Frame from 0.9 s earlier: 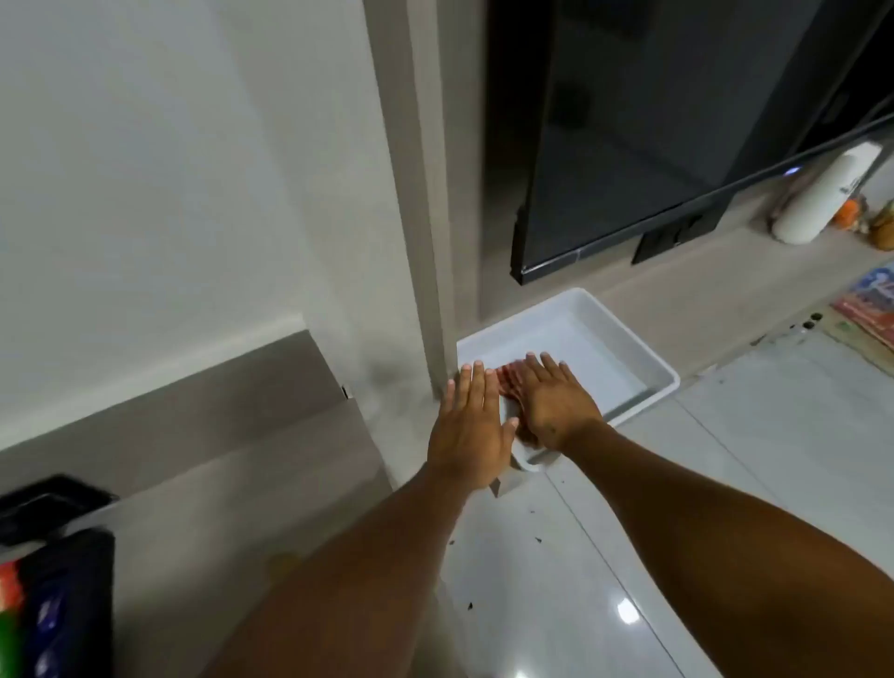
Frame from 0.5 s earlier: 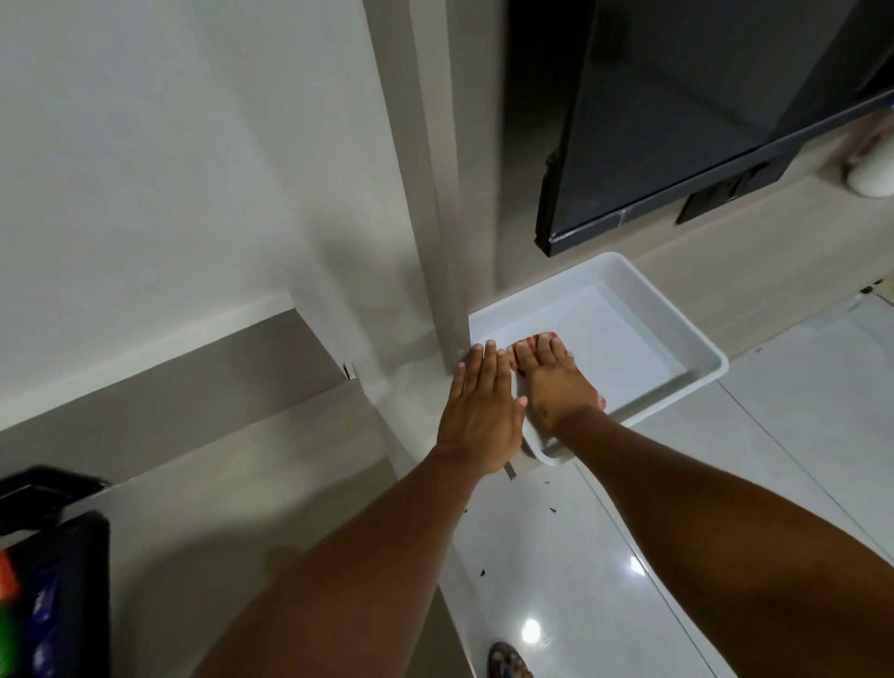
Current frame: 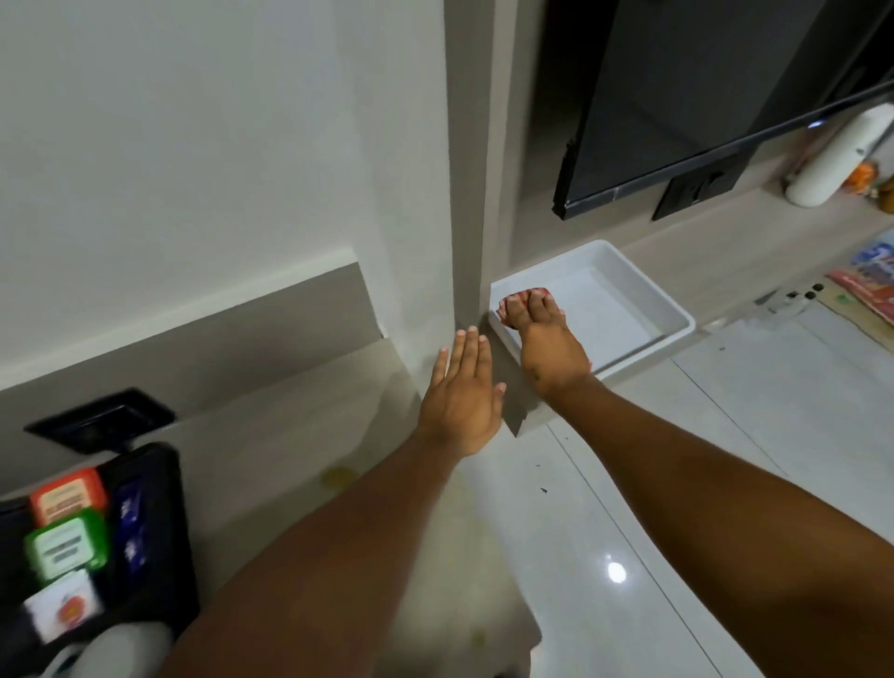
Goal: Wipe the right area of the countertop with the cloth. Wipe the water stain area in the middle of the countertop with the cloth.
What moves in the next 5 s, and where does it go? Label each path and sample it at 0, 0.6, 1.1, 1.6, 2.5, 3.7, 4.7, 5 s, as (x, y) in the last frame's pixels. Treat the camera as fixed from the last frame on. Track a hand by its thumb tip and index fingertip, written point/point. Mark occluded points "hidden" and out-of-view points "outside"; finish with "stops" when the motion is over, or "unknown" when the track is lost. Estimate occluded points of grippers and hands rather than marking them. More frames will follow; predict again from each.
red and white checked cloth: (534, 317) (465, 605) (442, 579) (478, 599) (401, 469) (240, 449) (355, 536) (323, 657)
left hand: (499, 381)/(479, 336) outside/(275, 622) outside/(268, 626) outside/(267, 623) outside/(267, 621) outside/(266, 624) outside outside
right hand: (510, 351)/(514, 296) (456, 650)/(453, 568) (379, 614)/(440, 538) (421, 640)/(480, 564) (358, 511)/(396, 444) (194, 500)/(223, 436) (315, 594)/(342, 509) outside/(302, 643)

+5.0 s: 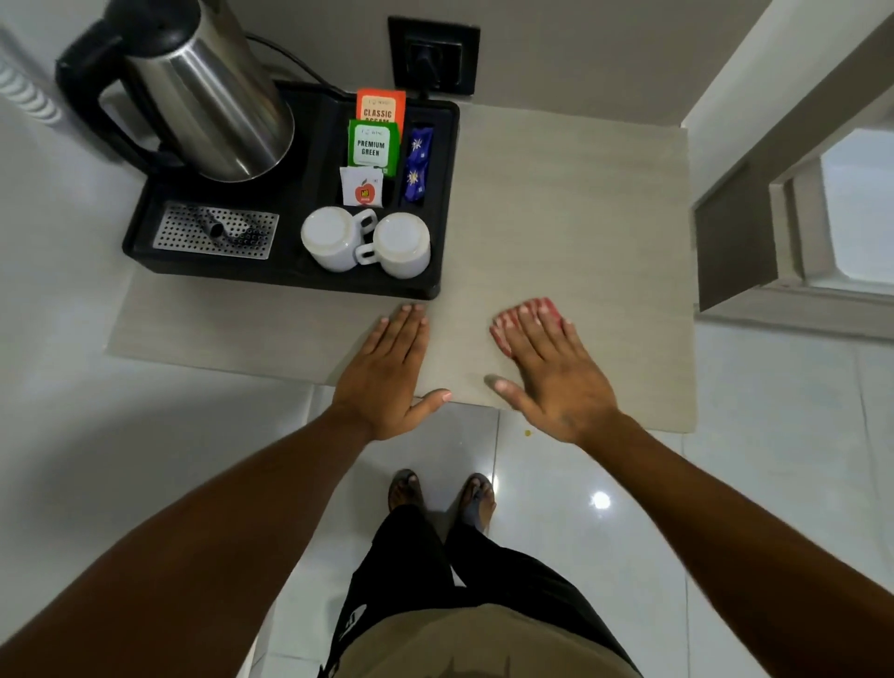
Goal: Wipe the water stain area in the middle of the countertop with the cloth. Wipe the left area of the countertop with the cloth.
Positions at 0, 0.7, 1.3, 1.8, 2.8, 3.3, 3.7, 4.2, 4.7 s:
red and white checked cloth: (534, 331) (544, 322) (621, 320) (652, 275) (580, 147) (555, 324) (612, 301) outside (857, 209)
left hand: (448, 394)/(421, 320) (417, 418)/(412, 324) (453, 406)/(434, 318) (467, 398)/(448, 315) (485, 378)/(457, 297) (488, 383)/(456, 310) (550, 352)/(532, 277) (803, 255)/(786, 173) (825, 221)/(797, 164)
right hand: (500, 375)/(516, 316) (490, 336)/(533, 296) (568, 313)/(614, 292) (602, 276)/(644, 256) (540, 161)/(569, 132) (543, 362)/(540, 309) (601, 322)/(599, 282) (884, 200)/(885, 172) (819, 211)/(842, 184)

